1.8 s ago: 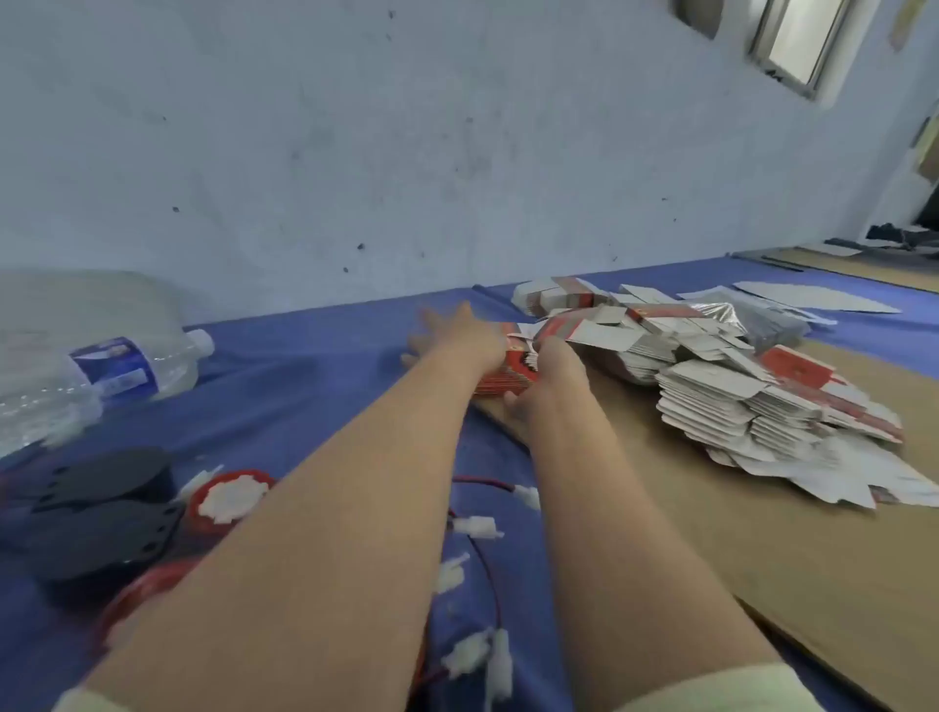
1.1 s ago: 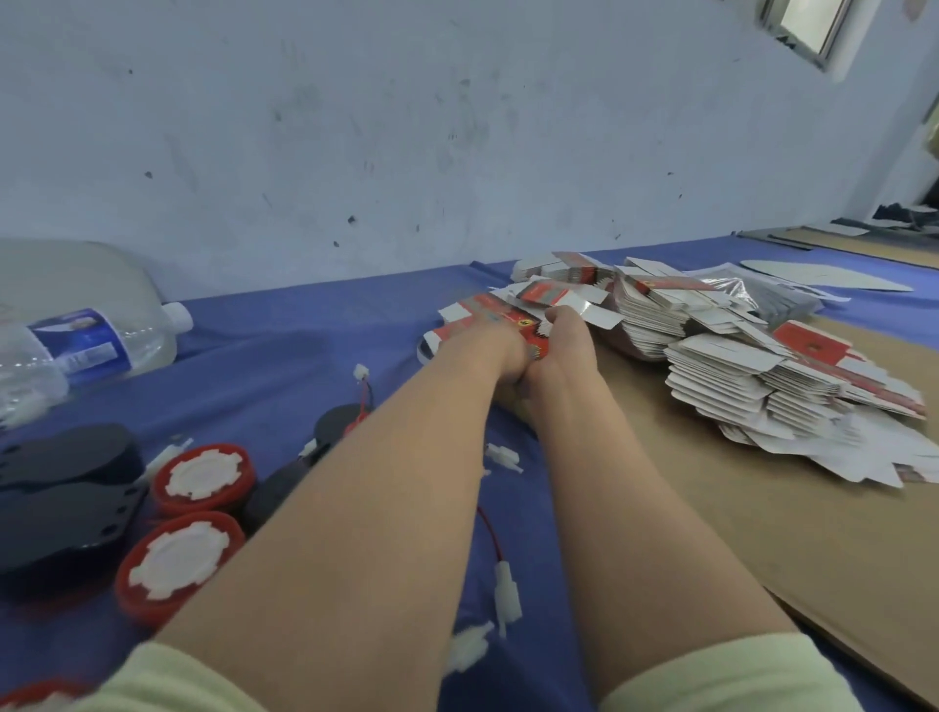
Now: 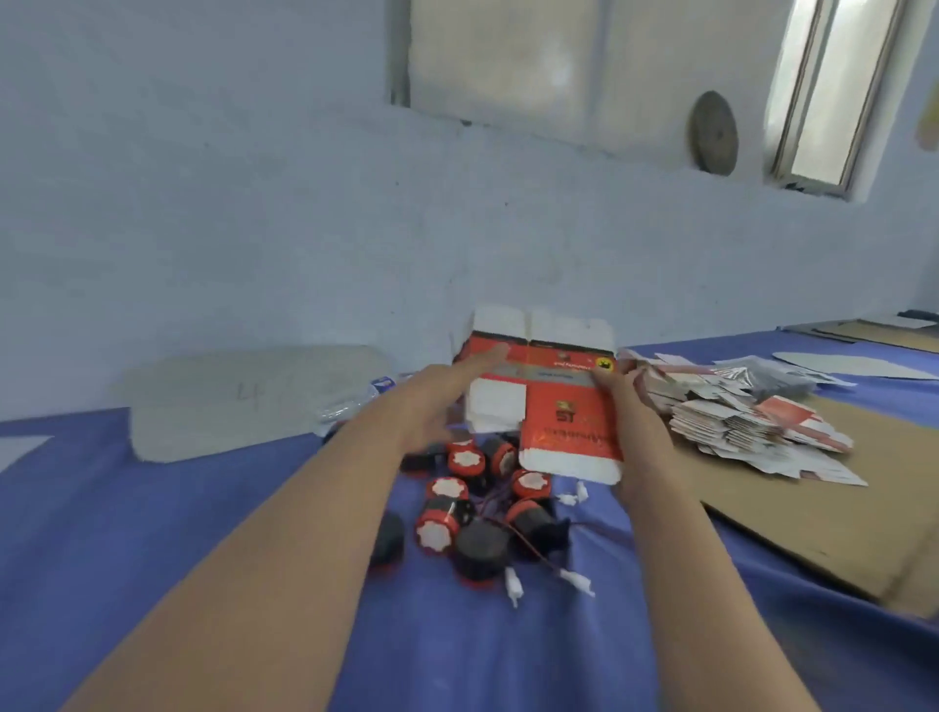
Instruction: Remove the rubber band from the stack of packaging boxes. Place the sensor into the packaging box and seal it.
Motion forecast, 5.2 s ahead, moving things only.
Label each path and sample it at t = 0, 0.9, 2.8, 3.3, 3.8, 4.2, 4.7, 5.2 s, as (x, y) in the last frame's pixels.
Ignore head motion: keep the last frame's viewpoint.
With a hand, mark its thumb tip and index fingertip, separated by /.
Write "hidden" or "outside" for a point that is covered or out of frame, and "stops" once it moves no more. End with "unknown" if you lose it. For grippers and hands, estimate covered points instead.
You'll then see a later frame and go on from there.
stack of flat red and white boxes: (546, 389) (264, 604) hidden hidden (260, 624) (377, 619) (517, 508) (653, 483)
thin rubber band: hidden (197, 702) hidden hidden hidden outside (393, 705) hidden
left hand: (507, 352)/(511, 381) outside/(139, 654) unknown
right hand: (580, 372)/(567, 389) outside unknown

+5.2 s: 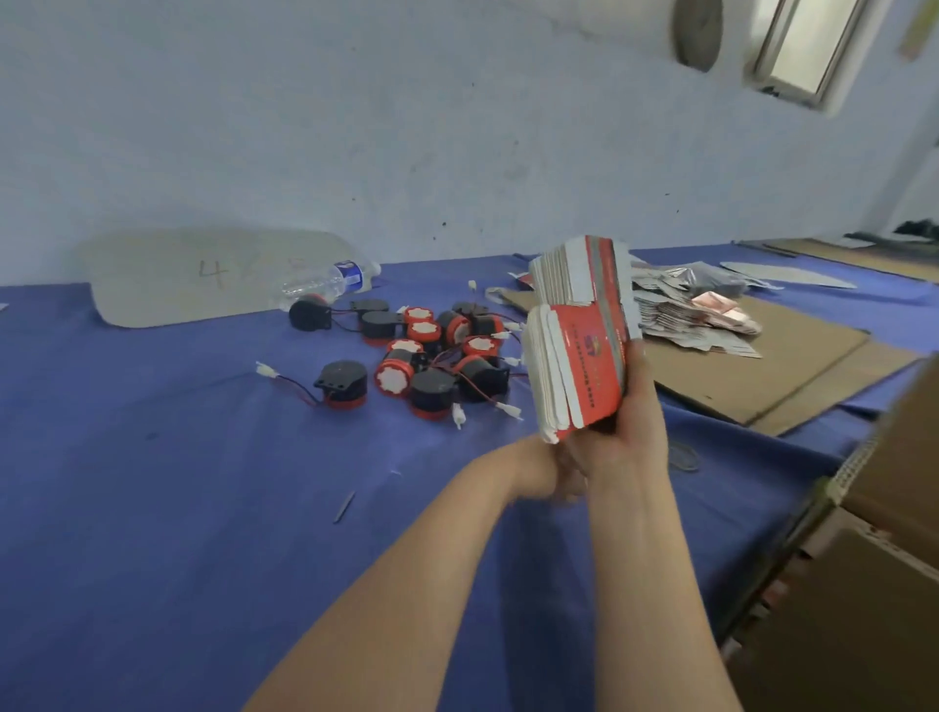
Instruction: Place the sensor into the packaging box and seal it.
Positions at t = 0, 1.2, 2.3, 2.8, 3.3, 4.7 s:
stack of flat red and white boxes: (582, 335) (458, 511) stops
pile of red and black wired sensors: (423, 355) (418, 344) (266, 412) (254, 427) (193, 428) (86, 414)
left hand: (568, 477)/(576, 477) (401, 295)/(382, 278) (240, 288)/(211, 310) (443, 319)/(434, 344) (180, 306)/(165, 321) (351, 514)/(347, 549)
right hand: (621, 327)/(578, 328) (443, 297)/(471, 288) (381, 303)/(390, 300) (444, 360)/(460, 346) (233, 333)/(229, 324) (428, 450)/(446, 453)

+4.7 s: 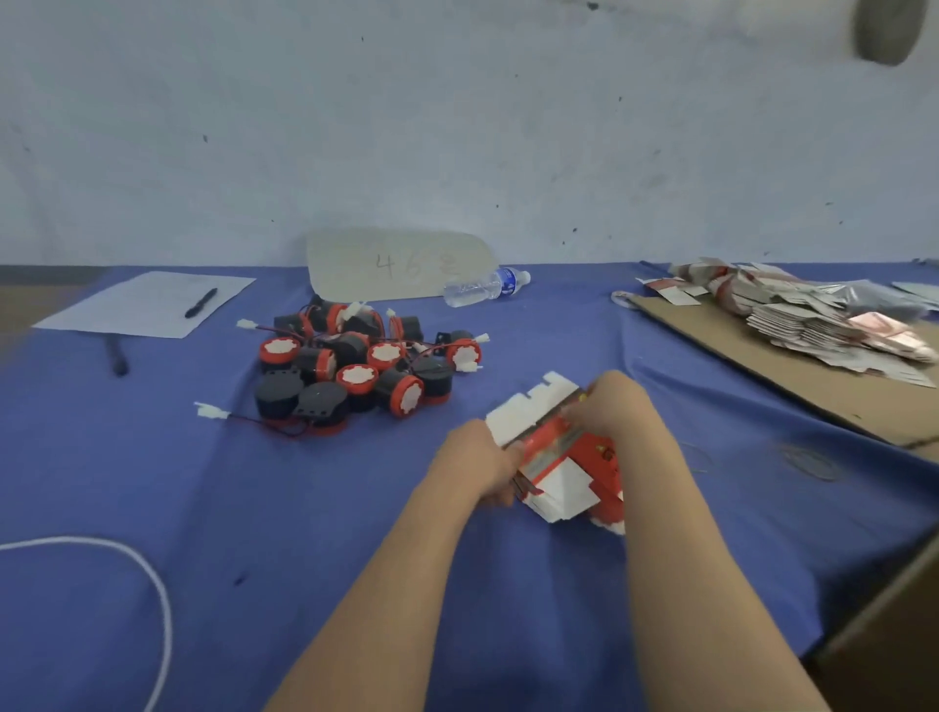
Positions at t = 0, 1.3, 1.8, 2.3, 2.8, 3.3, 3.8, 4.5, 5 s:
single red and white packaging box: (550, 437) (326, 379) (360, 391) (344, 394) (325, 408) (360, 379) (332, 381) (351, 393) (381, 403)
left hand: (514, 448)/(510, 473) (257, 357)/(300, 343) (336, 376)/(323, 335) (315, 387)/(321, 348) (289, 380)/(314, 351) (311, 355)/(344, 341) (314, 351)/(310, 345) (318, 365)/(329, 378) (382, 414)/(363, 349)
right hand: (572, 413)/(588, 416) (349, 370)/(364, 333) (380, 382)/(379, 337) (356, 386)/(348, 345) (327, 380)/(312, 384) (360, 370)/(376, 350) (361, 368)/(349, 353) (391, 368)/(371, 392) (388, 418)/(395, 388)

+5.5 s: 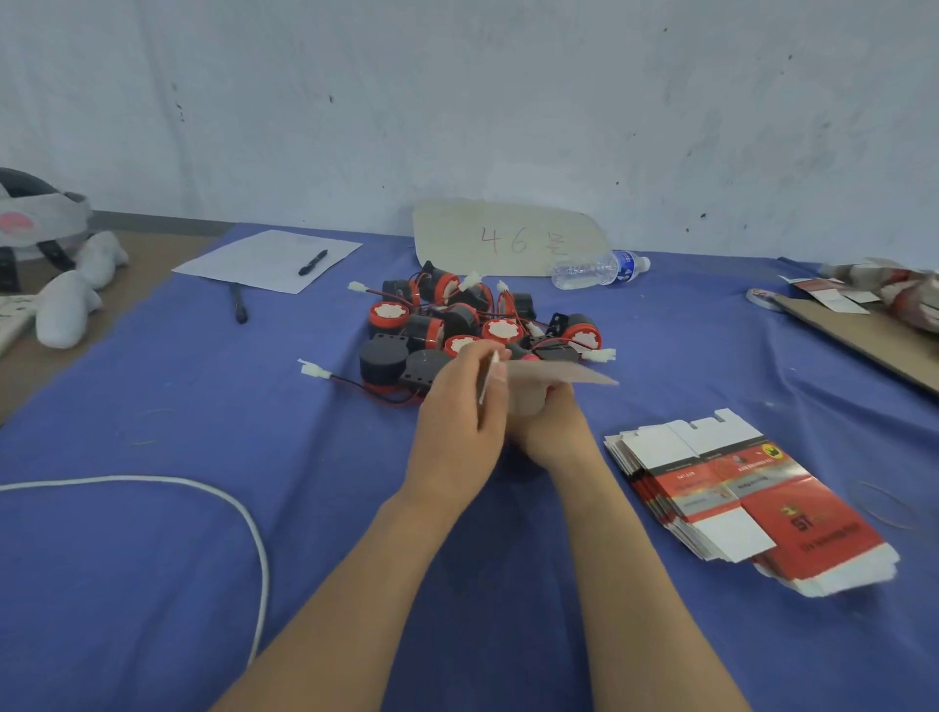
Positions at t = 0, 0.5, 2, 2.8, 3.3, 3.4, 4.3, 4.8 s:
single red and white packaging box: (521, 393) (480, 365) (467, 427) (468, 404) (422, 394) (425, 393) (470, 410) (463, 407)
red and black wired sensor: hidden hidden hidden (530, 370) (514, 370) (524, 355) (467, 397) (466, 400)
left hand: (496, 358)/(505, 345) (410, 339)/(420, 324) (421, 330)/(423, 394) (434, 350)/(448, 351) (400, 359)/(374, 379) (404, 363)/(378, 382) (411, 359)/(439, 373) (450, 379)/(440, 370)
right hand: (492, 404)/(521, 387) (566, 345)/(526, 375) (503, 349)/(506, 400) (566, 379)/(558, 349) (495, 387)/(528, 344) (503, 365)/(541, 334) (432, 391)/(460, 366) (464, 383)/(465, 406)

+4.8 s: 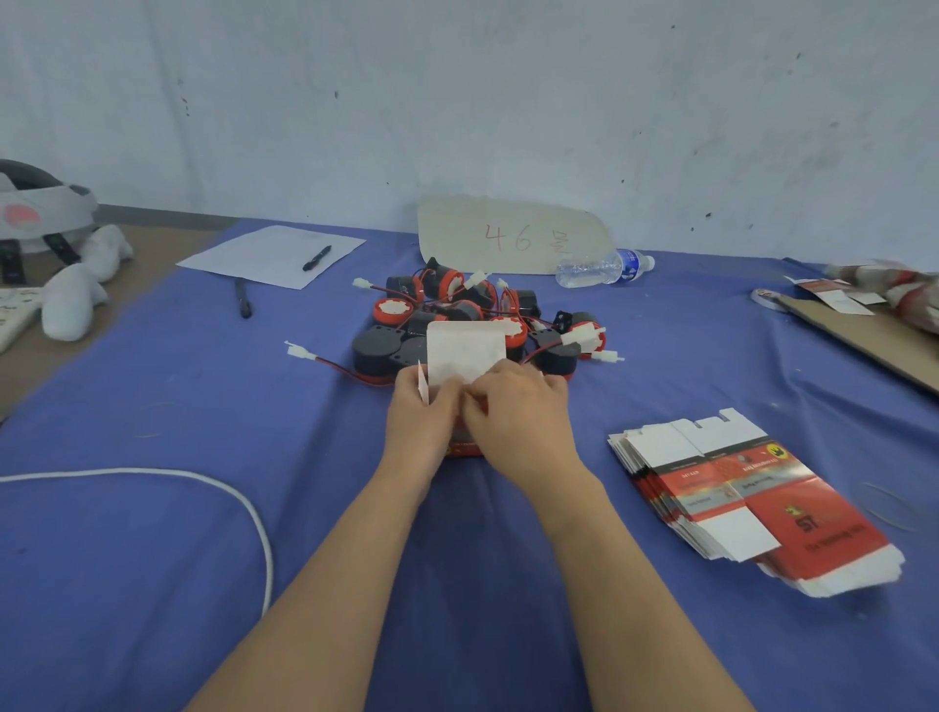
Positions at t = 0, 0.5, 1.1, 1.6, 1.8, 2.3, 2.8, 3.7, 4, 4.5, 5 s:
left hand: (454, 375)/(444, 366) (483, 393)/(449, 371) stops
right hand: (468, 380)/(468, 402) (562, 352)/(560, 317) (529, 361)/(510, 356) (555, 351)/(594, 319) (543, 340)/(599, 318) (547, 352)/(563, 290) (532, 354)/(512, 344) (530, 360)/(514, 344) (538, 358)/(513, 334) (547, 351)/(546, 330) (513, 370)/(503, 343)

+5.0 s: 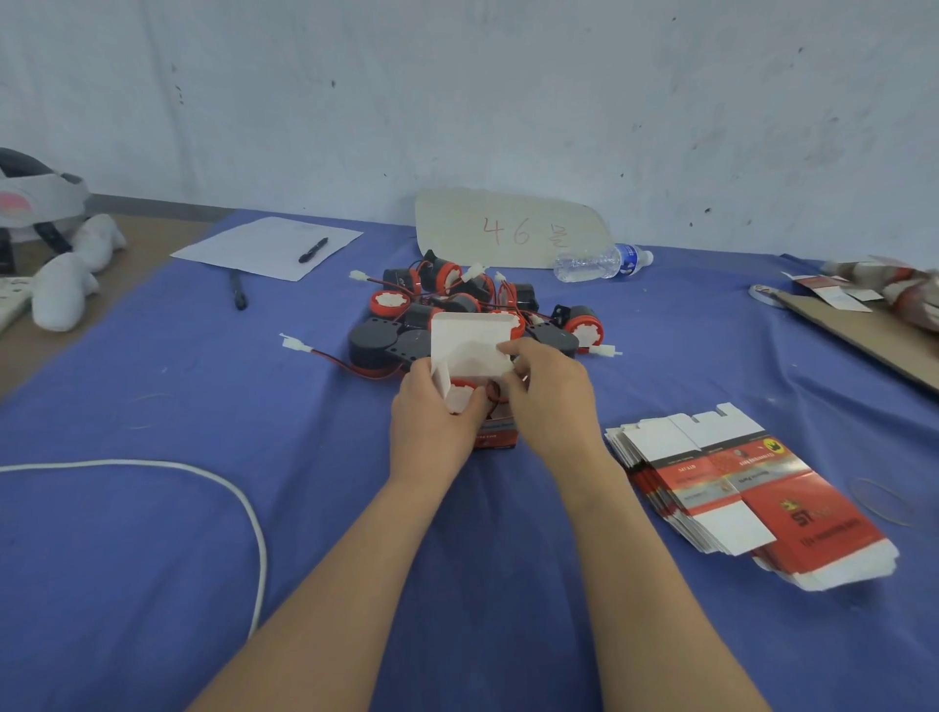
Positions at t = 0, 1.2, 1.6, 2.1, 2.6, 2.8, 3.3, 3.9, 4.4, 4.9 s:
single red and white packaging box: (477, 404) (474, 402) (475, 401) (464, 390) (465, 388) (465, 388) (471, 388) stops
left hand: (483, 384)/(447, 365) (494, 388)/(444, 360) (465, 385)/(428, 359) (427, 356)/(447, 348) (435, 379)/(427, 342) (436, 376)/(416, 333) (444, 381)/(428, 330) (449, 380)/(425, 320) (450, 383)/(436, 355) (451, 382)/(437, 356)
right hand: (511, 364)/(500, 336) (506, 376)/(491, 376) (494, 384)/(496, 393) (489, 372)/(489, 357) (490, 372)/(478, 365) (467, 377)/(477, 372) (513, 352)/(512, 353) (494, 363)/(504, 353) (499, 378)/(511, 368) (505, 378)/(497, 360)

